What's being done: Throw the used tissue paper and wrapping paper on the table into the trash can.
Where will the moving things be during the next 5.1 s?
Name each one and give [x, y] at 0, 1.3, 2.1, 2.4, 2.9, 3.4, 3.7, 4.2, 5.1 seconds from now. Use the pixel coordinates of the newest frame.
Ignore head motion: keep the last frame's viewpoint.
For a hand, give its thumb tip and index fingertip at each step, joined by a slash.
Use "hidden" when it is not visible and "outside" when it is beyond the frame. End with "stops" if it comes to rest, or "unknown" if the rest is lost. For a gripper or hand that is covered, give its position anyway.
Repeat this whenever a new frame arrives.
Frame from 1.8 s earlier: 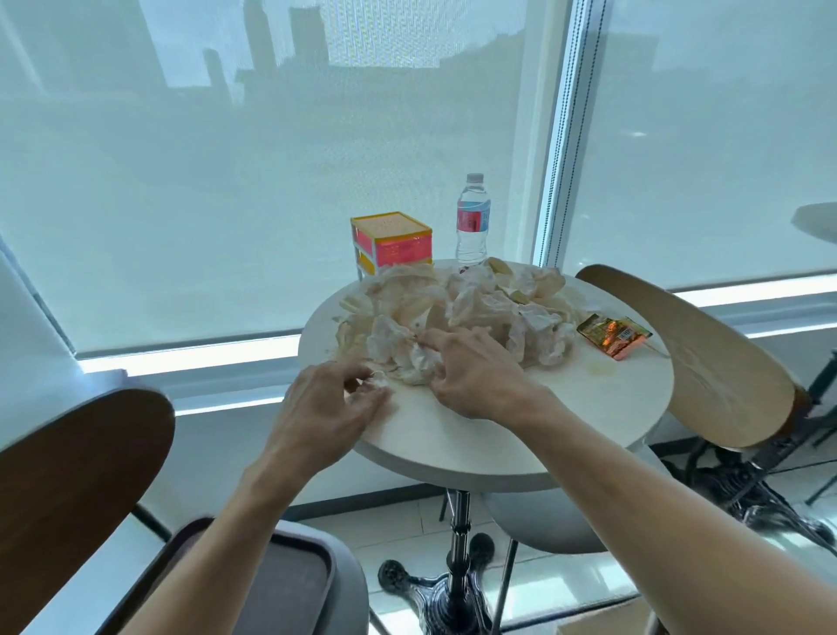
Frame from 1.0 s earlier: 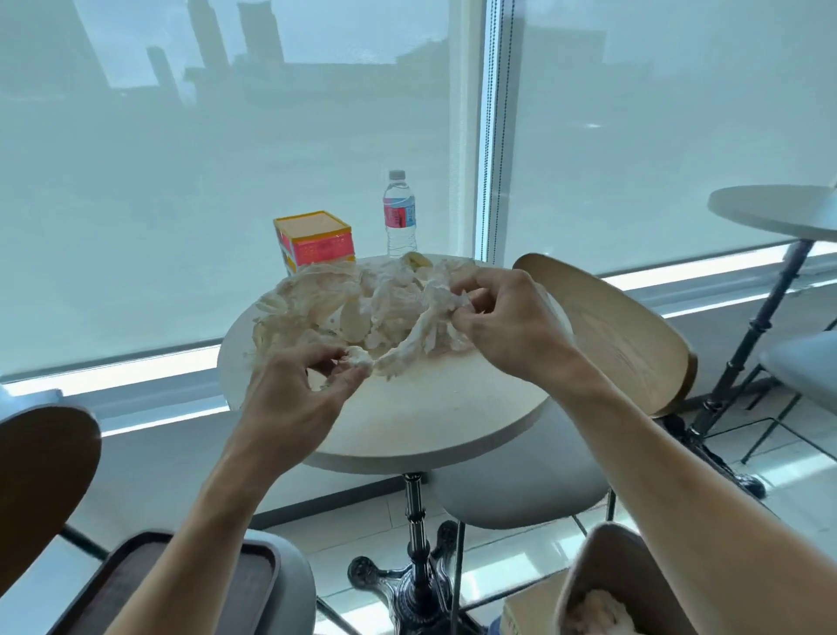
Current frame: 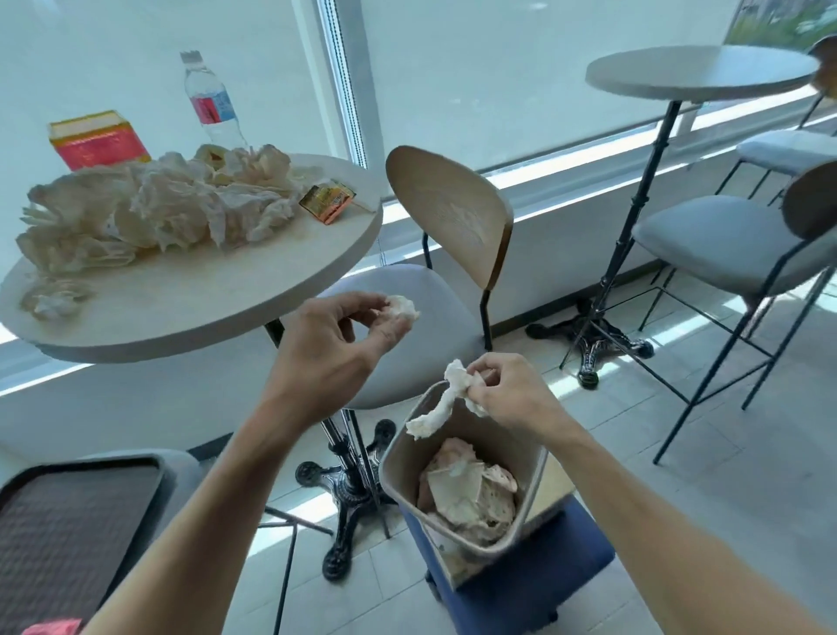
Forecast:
small crumpled tissue: [56, 300] [56, 300] [45, 290] [26, 282] [42, 253] [124, 234] [214, 237] [359, 276] hidden
ragged white tissue: [170, 203] [170, 203] [140, 192] [136, 188] [48, 118] [85, 82] [244, 179] [438, 335] [468, 474]
left hand: [409, 314]/[401, 297] [198, 275]/[194, 263] [60, 286]/[68, 271] [54, 270]/[58, 257] [70, 250]/[74, 237] [148, 227]/[153, 217] [231, 234]/[234, 219] [376, 275]/[377, 262] [439, 385]/[433, 371]
right hand: [461, 379]/[460, 377] [259, 216]/[258, 214] [135, 215]/[124, 157] [129, 203]/[144, 177] [55, 88]/[86, 106] [140, 56]/[151, 74] [273, 133]/[287, 155] [433, 297]/[440, 317] [450, 318]/[452, 326]

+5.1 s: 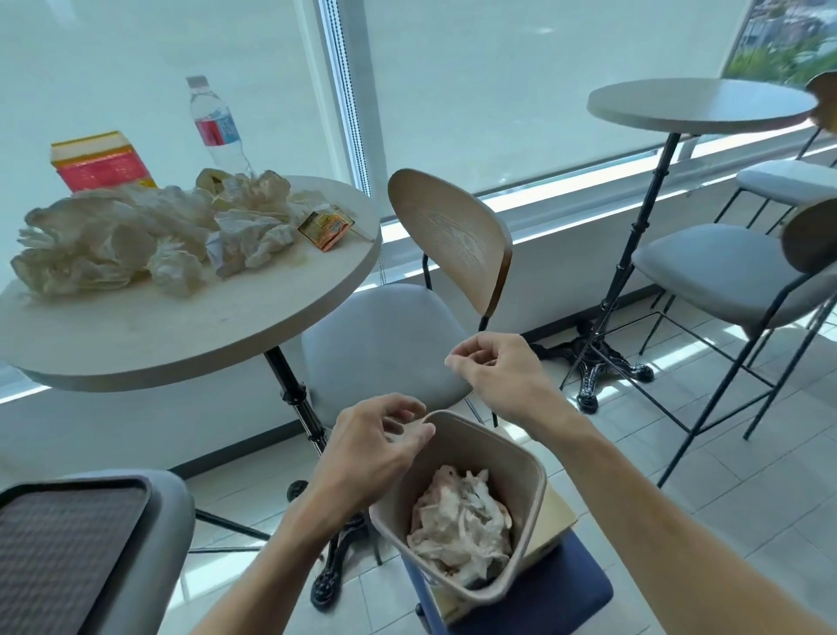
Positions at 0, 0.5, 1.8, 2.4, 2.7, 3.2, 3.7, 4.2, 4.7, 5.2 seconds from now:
crumpled white tissue with a tail: [175, 266] [175, 266] [78, 259] outside outside [7, 244] [160, 233] [389, 348] [456, 469] [444, 521]
narrow white tissue strip: hidden hidden hidden [178, 221] [145, 200] [157, 124] [322, 176] [453, 357] hidden hidden
left hand: [434, 424]/[428, 409] [249, 299]/[246, 288] [54, 264]/[72, 229] outside outside [32, 250]/[48, 223] [183, 239]/[201, 206] [391, 334]/[401, 306] [462, 450]/[459, 424] [389, 380]/[392, 355]
right hand: [447, 354]/[449, 363] [303, 245]/[307, 251] [69, 265]/[69, 260] [173, 241]/[174, 220] [157, 208]/[159, 200] [149, 132]/[140, 126] [316, 204]/[309, 200] [435, 395]/[434, 383] [466, 360]/[459, 343] [389, 315]/[384, 308]

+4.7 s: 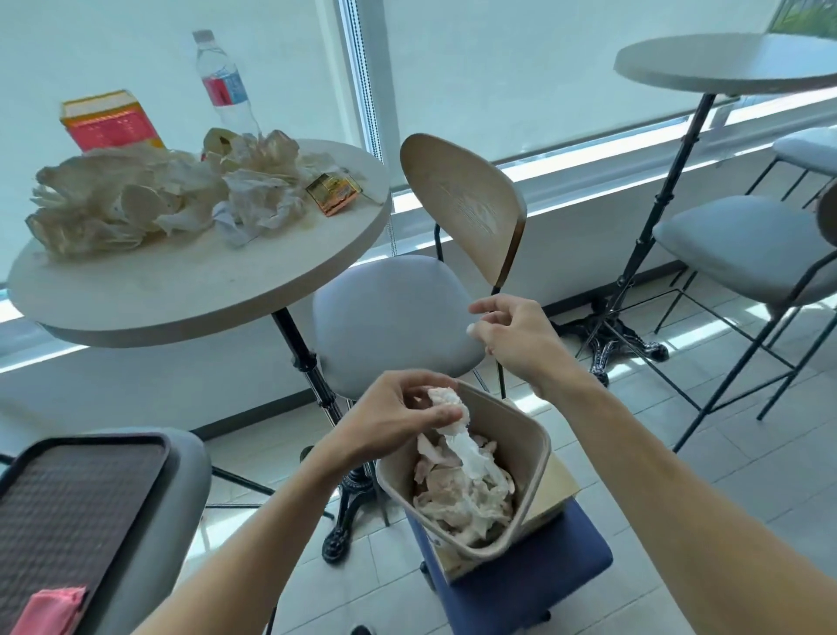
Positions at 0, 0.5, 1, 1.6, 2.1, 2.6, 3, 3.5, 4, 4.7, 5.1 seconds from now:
crumpled white tissue with a tail: [458, 429] [466, 481] stops
large long white tissue: [259, 199] [259, 199] [259, 199] [236, 170] [120, 129] [59, 79] outside [124, 114] [98, 107] [109, 134] [171, 139]
flattened white paper cup: hidden hidden hidden hidden hidden hidden hidden [139, 176] [176, 184] [112, 137] [114, 112]
left hand: [465, 412]/[463, 387] [393, 341]/[396, 316] [215, 211]/[228, 192] [157, 201]/[159, 184] [87, 128]/[124, 126] [7, 59]/[12, 55] outside [62, 111]/[59, 92] [29, 96]/[19, 81] [27, 122]/[28, 107] [94, 123]/[80, 105]
right hand: [472, 325]/[465, 308] [394, 277]/[390, 270] [263, 197]/[267, 183] [231, 158]/[235, 167] [117, 125]/[114, 123] [215, 220]/[222, 170] [199, 207]/[221, 169] [99, 105]/[79, 91] [219, 188]/[205, 167] [162, 120]/[177, 129] [191, 99]/[202, 125]

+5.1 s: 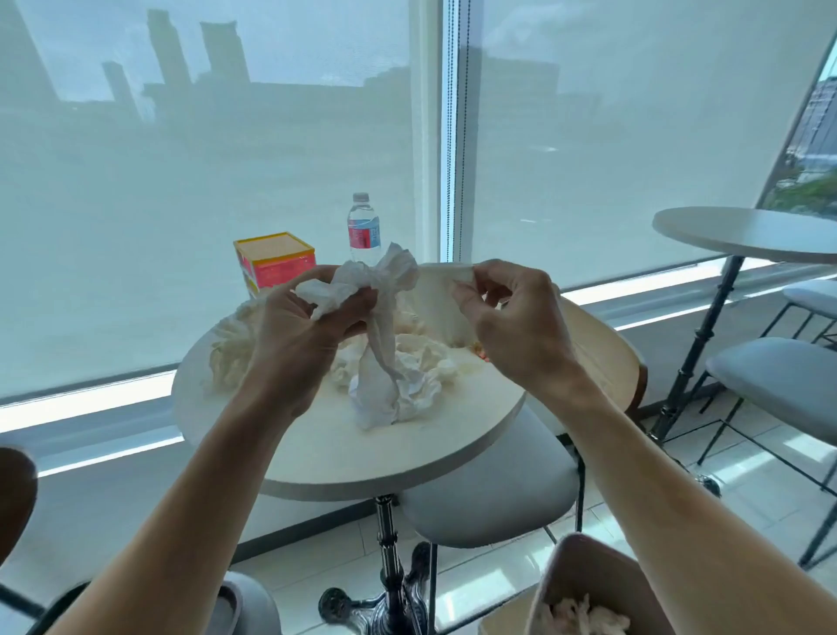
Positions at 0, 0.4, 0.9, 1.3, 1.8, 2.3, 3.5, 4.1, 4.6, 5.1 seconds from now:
large long white tissue: [373, 291] [474, 336] [540, 418] [578, 540] outside stops
flattened white paper cup: [445, 301] [591, 395] [667, 595] outside stops
limp white tissue: hidden hidden [392, 361] [392, 361] [392, 361] [392, 361] [370, 331] [306, 346] [319, 350] [383, 348]
bluish-white paper scrap: [411, 395] [411, 395] [411, 395] [411, 395] [411, 395] [411, 395] [411, 395] [376, 412] [392, 402] [486, 370]
left hand: [371, 293]/[368, 280] [539, 353]/[539, 335] [651, 464]/[653, 450] [685, 586]/[687, 564] [636, 553]/[623, 504] [463, 439]/[464, 405] [370, 325]/[377, 311] [294, 327]/[301, 319] [321, 329]/[324, 322] [422, 348]/[420, 345]
right hand: [457, 278]/[458, 298] [597, 366]/[588, 379] [655, 546]/[645, 546] [699, 507]/[689, 507] [635, 470]/[627, 472] [464, 392]/[456, 368] [373, 295]/[367, 287] [378, 396]/[376, 399] [400, 394]/[399, 395] [491, 363]/[510, 377]

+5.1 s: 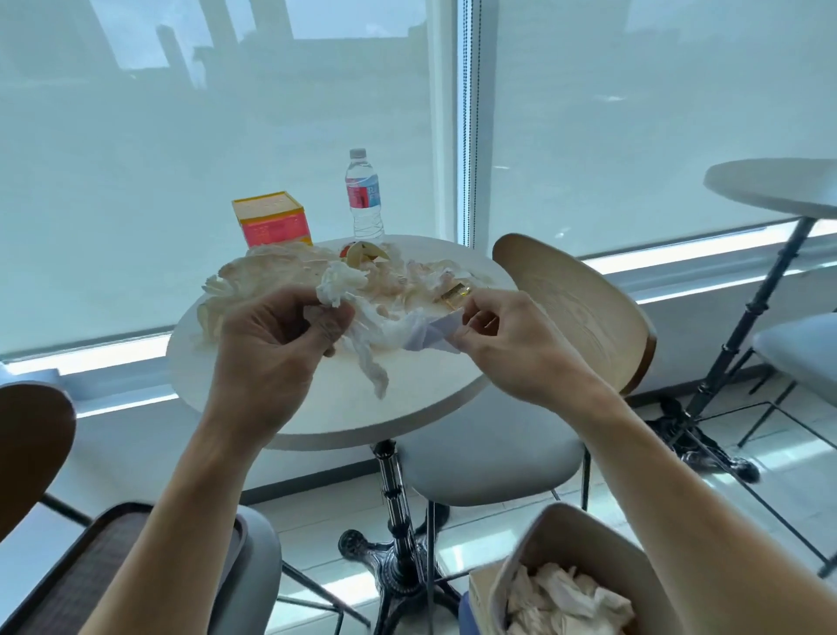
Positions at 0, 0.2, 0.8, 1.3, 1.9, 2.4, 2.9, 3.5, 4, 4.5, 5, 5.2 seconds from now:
limp white tissue: [351, 308] [390, 324] [543, 457] [581, 613] [581, 613] hidden hidden hidden hidden hidden hidden hidden
bluish-white paper scrap: [435, 331] [518, 374] [613, 621] hidden hidden hidden hidden hidden hidden hidden hidden hidden
stained white tissue wad: hidden hidden [350, 324] [350, 324] [350, 324] [361, 319] [295, 249] [265, 282] [310, 291] [452, 344] [595, 477] [595, 540]
small crumpled white tissue: hidden hidden [378, 320] [378, 320] [378, 320] [378, 320] [378, 320] [356, 319] [375, 266] [499, 379] [587, 602] hidden
left hand: [354, 305]/[358, 302] [405, 319]/[411, 320] [601, 481]/[602, 477] [611, 611]/[612, 545] [479, 396]/[486, 367] [327, 338]/[329, 324] [271, 247]/[302, 234] [259, 276]/[269, 271] [301, 283]/[311, 279] [444, 336]/[461, 336] [591, 468]/[604, 460] [588, 531]/[603, 528]
right hand: [448, 325]/[462, 340] [509, 370]/[524, 385] [619, 551]/[610, 546] [635, 486]/[626, 486] [479, 338]/[472, 338] [377, 321]/[387, 320] [287, 250]/[305, 245] [348, 328]/[356, 326] [360, 263]/[362, 277] [495, 375]/[507, 409] [572, 508]/[572, 519] [587, 451]/[582, 476]

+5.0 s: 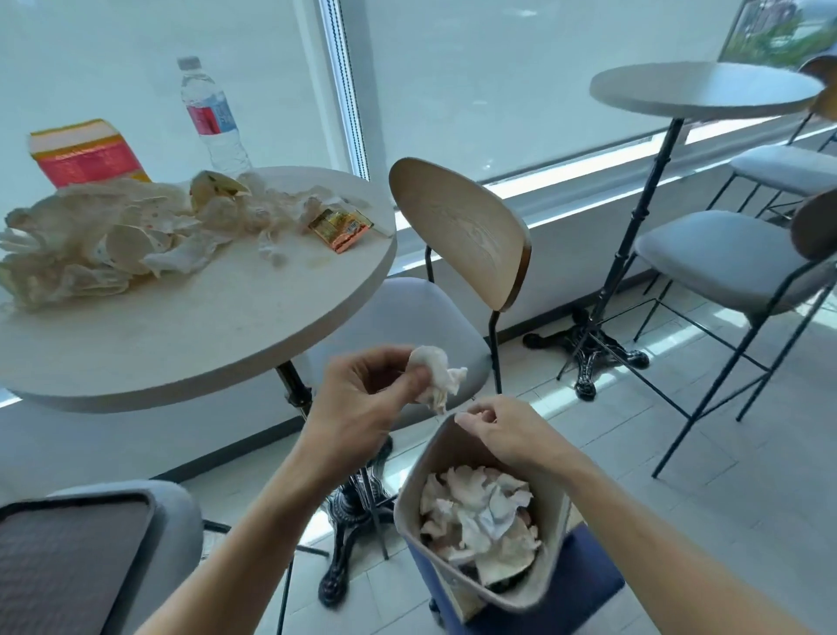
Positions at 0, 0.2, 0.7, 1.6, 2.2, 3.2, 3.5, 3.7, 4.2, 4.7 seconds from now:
stained white tissue wad: [437, 376] [463, 434] hidden hidden hidden hidden hidden hidden hidden hidden
orange and gold wrapper: [340, 228] [340, 228] [340, 228] [304, 204] [355, 287] [461, 524] [461, 524] [461, 524] hidden hidden
small twisted white tissue: [271, 244] [271, 244] [271, 244] [268, 243] [259, 250] [221, 282] [331, 360] [454, 439] [511, 542] [511, 542]
crumpled translucent wrapping: [281, 209] [281, 209] [281, 209] [281, 209] [277, 217] [305, 256] stops
left hand: [435, 368]/[446, 358] [458, 428]/[470, 423] [425, 391]/[427, 372] [277, 237]/[264, 251] [271, 239]/[277, 255] [221, 248]/[214, 243] [347, 371]/[350, 358] [466, 463]/[470, 440] [466, 490]/[466, 464] [325, 241]/[316, 205]
right hand: [455, 412]/[459, 422] [461, 359]/[461, 382] [357, 217]/[367, 215] [337, 195]/[339, 206] [400, 275]/[400, 287] [480, 435]/[480, 433] [444, 426]/[441, 427] [454, 423]/[450, 424] [482, 411]/[476, 412] [398, 305]/[395, 304]

